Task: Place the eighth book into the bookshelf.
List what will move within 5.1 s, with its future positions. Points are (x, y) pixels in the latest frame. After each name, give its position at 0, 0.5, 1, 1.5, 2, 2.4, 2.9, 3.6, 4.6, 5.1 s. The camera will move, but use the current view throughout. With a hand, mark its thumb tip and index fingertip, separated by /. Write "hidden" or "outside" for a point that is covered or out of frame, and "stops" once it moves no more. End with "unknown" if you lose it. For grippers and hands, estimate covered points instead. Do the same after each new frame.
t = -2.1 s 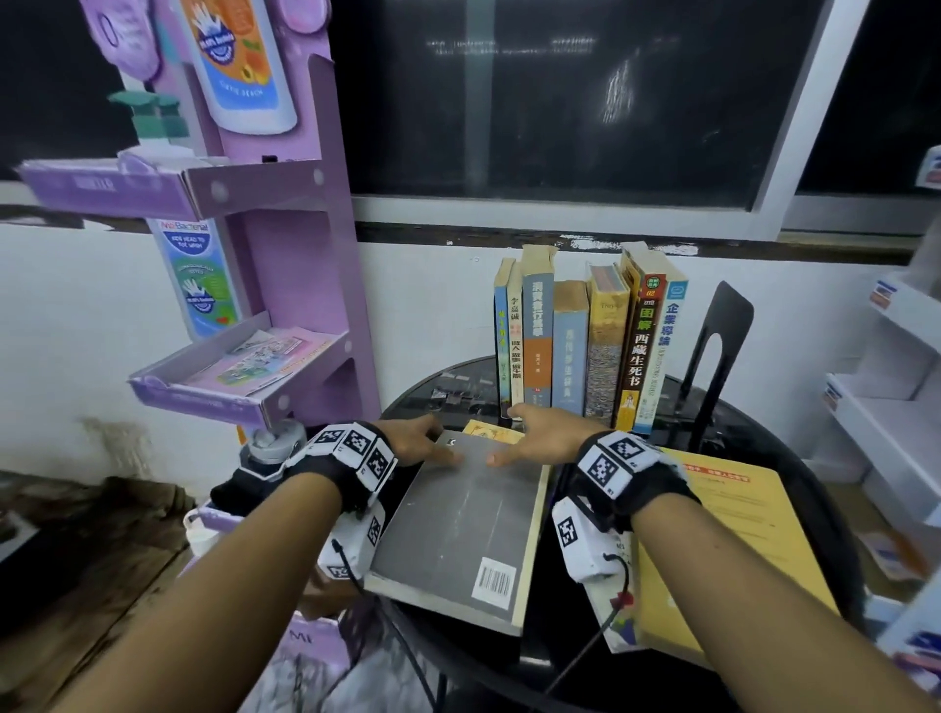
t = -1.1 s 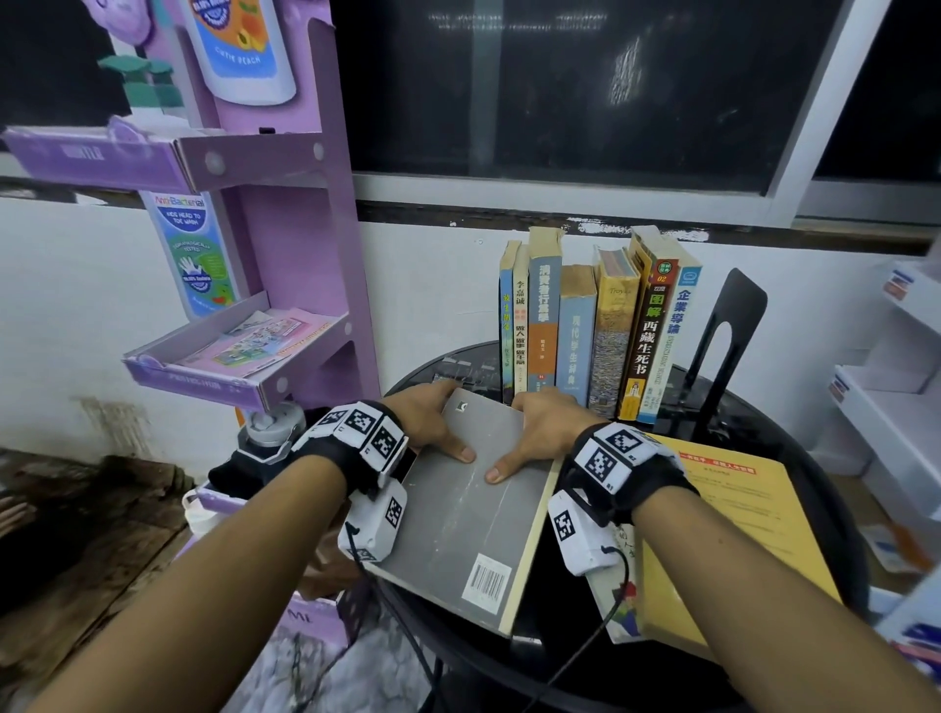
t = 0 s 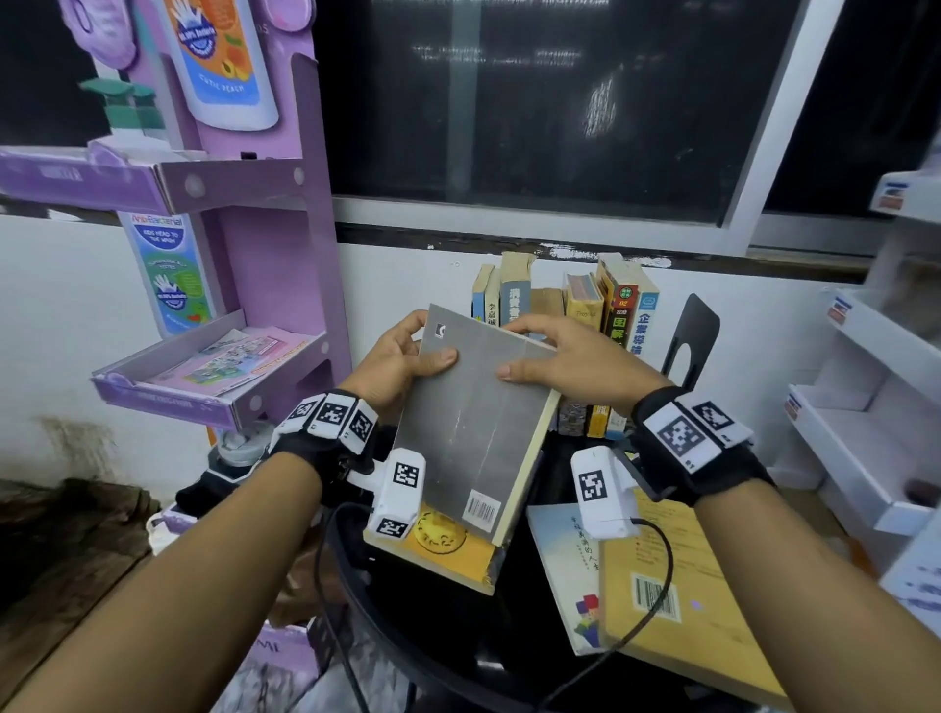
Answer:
gray book: (473, 422) (517, 420) (650, 436) (752, 397) (719, 358) (683, 353) (663, 350) stops
left hand: (458, 360)/(457, 326) (501, 347)/(504, 318) (596, 275)/(596, 269) (669, 277)/(657, 259) (648, 308)/(650, 281) (642, 308)/(648, 283) (639, 305)/(644, 280) stops
right hand: (493, 369)/(492, 338) (535, 379)/(519, 311) (665, 381)/(636, 324) (765, 347)/(750, 290) (741, 319)/(726, 293) (689, 325)/(682, 297) (654, 325)/(652, 295) (641, 374)/(657, 284) (634, 366)/(644, 286) (650, 376)/(663, 301)

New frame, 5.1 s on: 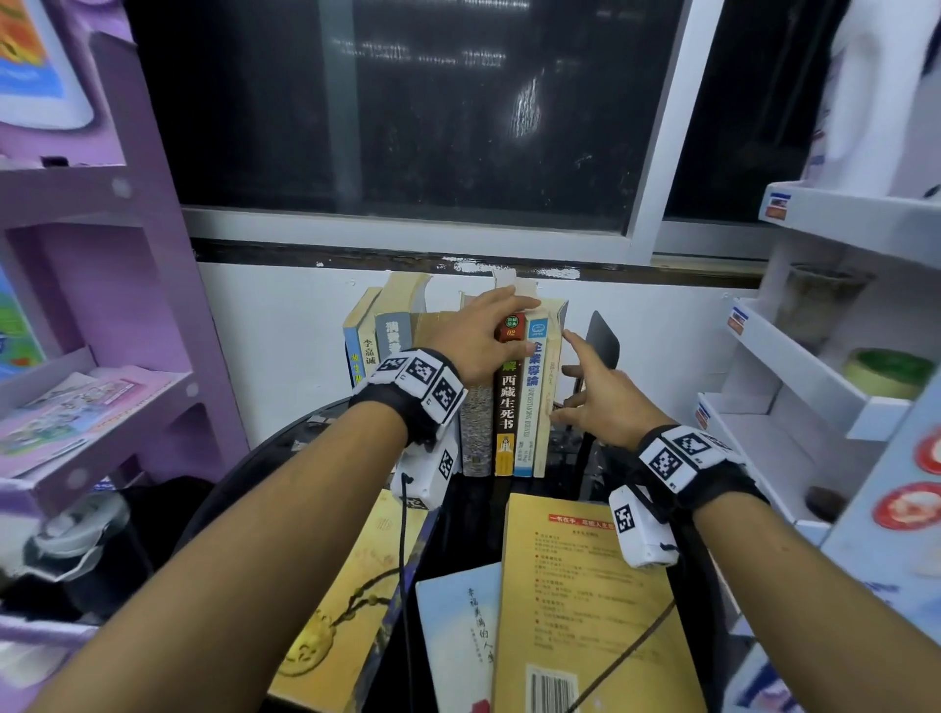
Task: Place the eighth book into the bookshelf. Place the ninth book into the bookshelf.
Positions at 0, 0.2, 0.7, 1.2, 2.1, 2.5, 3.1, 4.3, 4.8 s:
gray book: (547, 391) (560, 417) stops
large yellow book with red banner: (591, 613) (591, 613) (591, 613) (581, 596) (584, 593) (593, 535) (569, 476) (610, 482) (627, 415)
left hand: (533, 342)/(536, 300) (534, 357)/(533, 306) (533, 469)/(523, 407) (551, 558)/(505, 506) (553, 596)/(532, 530) (554, 528)/(521, 446) (550, 417)/(534, 391) (538, 327)/(532, 315) (577, 327)/(557, 286)
right hand: (550, 412)/(561, 326) (556, 421)/(567, 346) (583, 514)/(599, 453) (604, 583)/(632, 530) (604, 636)/(613, 578) (618, 529)/(670, 474) (618, 459)/(654, 400) (652, 407)/(641, 367) (660, 332)/(666, 302)

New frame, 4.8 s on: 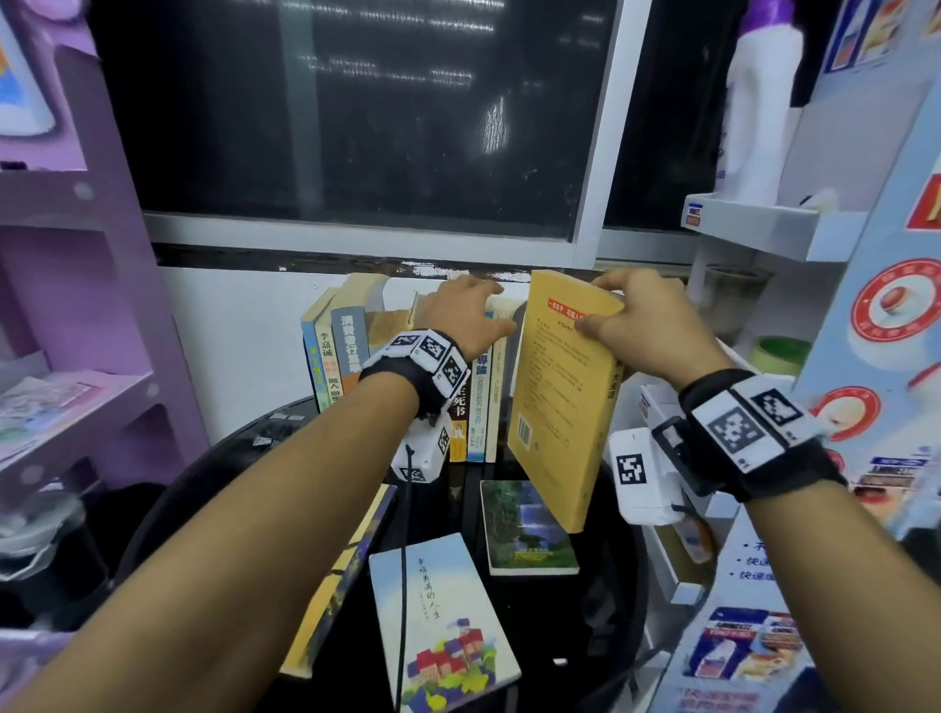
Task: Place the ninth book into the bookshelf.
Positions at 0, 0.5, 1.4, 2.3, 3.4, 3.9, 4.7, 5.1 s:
large yellow book with red banner: (563, 397) (533, 370) (511, 361) (496, 361) (498, 362) (501, 361) (499, 381) (499, 381)
left hand: (515, 317)/(499, 282) (507, 332)/(504, 299) (501, 332)/(502, 310) (494, 339)/(484, 301) (494, 347)/(487, 305) (493, 347)/(491, 303) (452, 427)/(452, 377) (428, 531)/(432, 483)
right hand: (575, 315)/(582, 291) (539, 309)/(551, 284) (511, 307)/(519, 295) (494, 320)/(498, 296) (500, 370)/(504, 292) (500, 369)/(517, 289) (491, 424)/(503, 352) (458, 527)/(461, 465)

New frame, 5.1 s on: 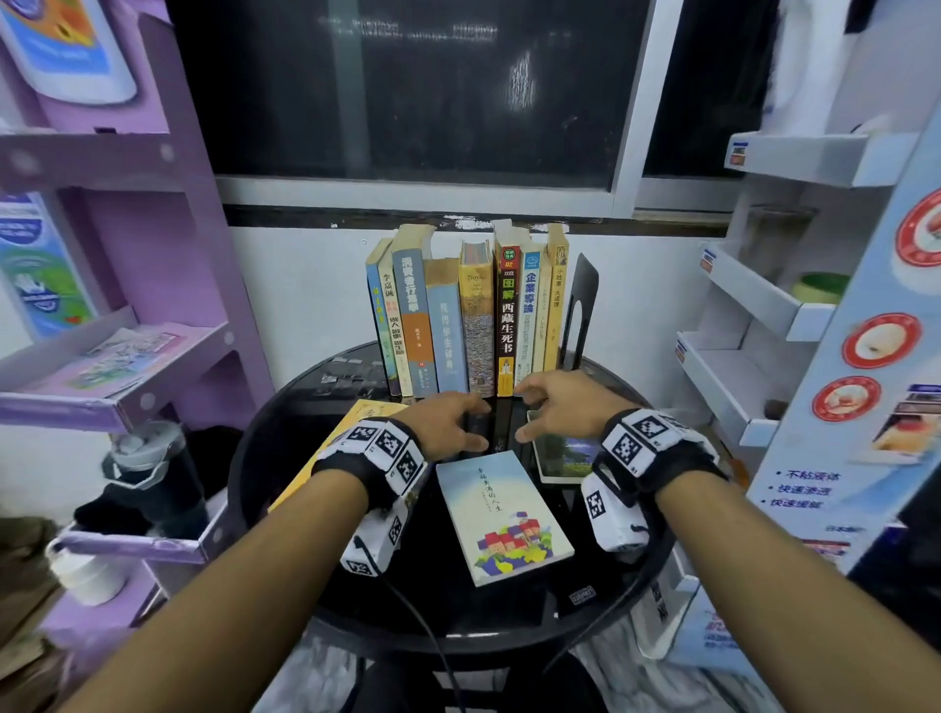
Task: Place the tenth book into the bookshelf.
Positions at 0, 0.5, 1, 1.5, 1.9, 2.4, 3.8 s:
light blue book with colorful houses: (503, 515) (505, 517) (503, 512) (505, 491) (494, 434) (524, 408) (574, 344)
left hand: (487, 442)/(487, 406) (480, 506)/(475, 446) (473, 509)/(474, 456) (483, 482)/(475, 433) (479, 396)/(472, 369) (516, 363)/(498, 334) (561, 272)/(561, 238)
right hand: (515, 438)/(513, 390) (498, 498)/(497, 440) (502, 509)/(496, 450) (506, 478)/(507, 420) (505, 399)/(513, 370) (536, 365)/(529, 351) (581, 319)/(581, 305)

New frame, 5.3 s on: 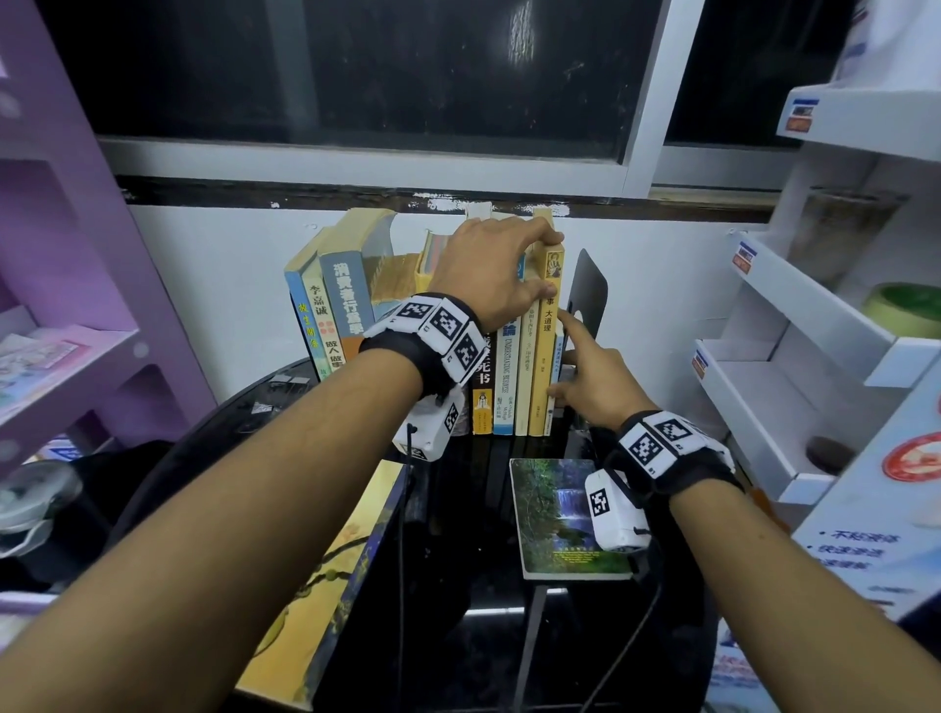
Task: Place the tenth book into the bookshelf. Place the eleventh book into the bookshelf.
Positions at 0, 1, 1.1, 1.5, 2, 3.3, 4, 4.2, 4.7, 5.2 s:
small green waterfall book: (563, 517) (563, 517) (563, 517) (563, 517) (569, 519) (568, 458) (610, 411) (592, 403) (573, 375) (563, 381)
left hand: (558, 277)/(556, 236) (534, 309)/(550, 274) (535, 334)/(549, 298) (542, 456)/(532, 407) (550, 544)/(534, 454) (553, 424)/(546, 376) (583, 256)/(582, 204) (576, 277)/(561, 219) (560, 285)/(554, 240) (560, 285)/(552, 238)
right hand: (549, 383)/(553, 309) (560, 424)/(568, 357) (564, 446)/(569, 382) (570, 505)/(580, 430) (568, 539)/(574, 448) (590, 444)/(594, 408) (629, 385)/(621, 338) (615, 385)/(604, 346) (571, 385)/(569, 331) (556, 387)/(558, 322)

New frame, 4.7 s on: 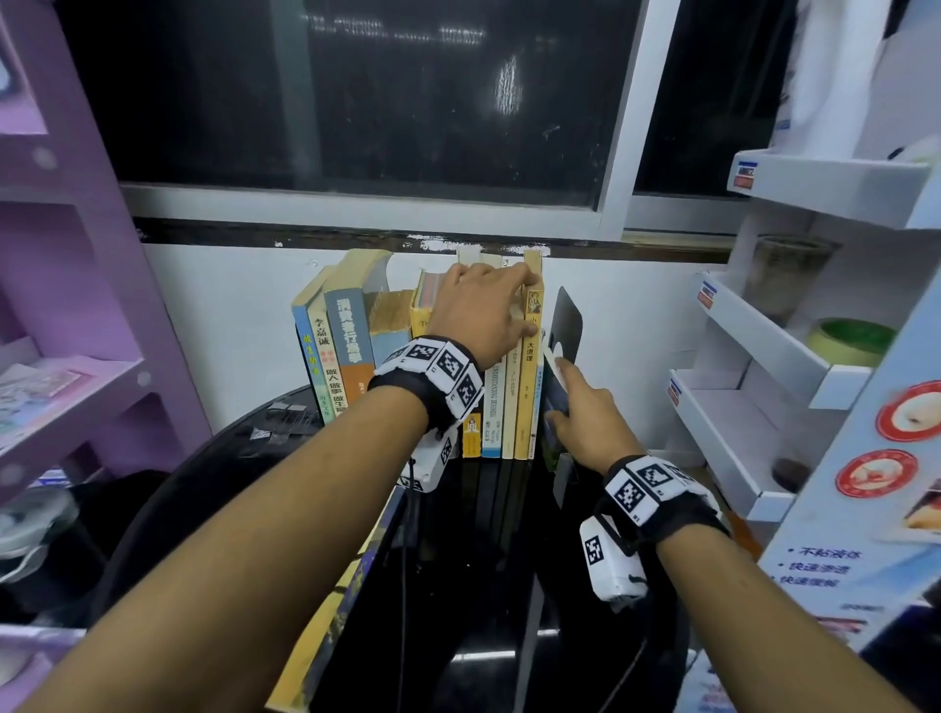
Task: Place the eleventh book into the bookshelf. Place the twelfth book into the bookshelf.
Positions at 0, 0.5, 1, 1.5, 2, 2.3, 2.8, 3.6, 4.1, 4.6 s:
small green waterfall book: (553, 400) (543, 404) (542, 403) (541, 404) (541, 405) (531, 430) (512, 435) stops
yellow-orange book with gold pendant picture: (335, 617) (335, 617) (335, 617) (335, 617) (335, 617) (335, 617) (335, 617) (277, 606) (275, 577) (322, 517)
left hand: (539, 319)/(533, 279) (539, 319)/(531, 277) (537, 318)/(531, 277) (539, 317)/(531, 276) (516, 326)/(526, 275) (432, 339)/(446, 310) (330, 464)/(323, 424) (302, 549)/(278, 480) (306, 511)/(291, 492) (358, 429)/(323, 391)
right hand: (551, 409)/(549, 360) (538, 411)/(539, 352) (539, 410)/(540, 348) (537, 411)/(541, 344) (539, 411)/(537, 359) (534, 385)/(546, 374) (378, 497)/(413, 445) (327, 574)/(380, 527) (348, 517)/(372, 444) (375, 451)/(394, 399)

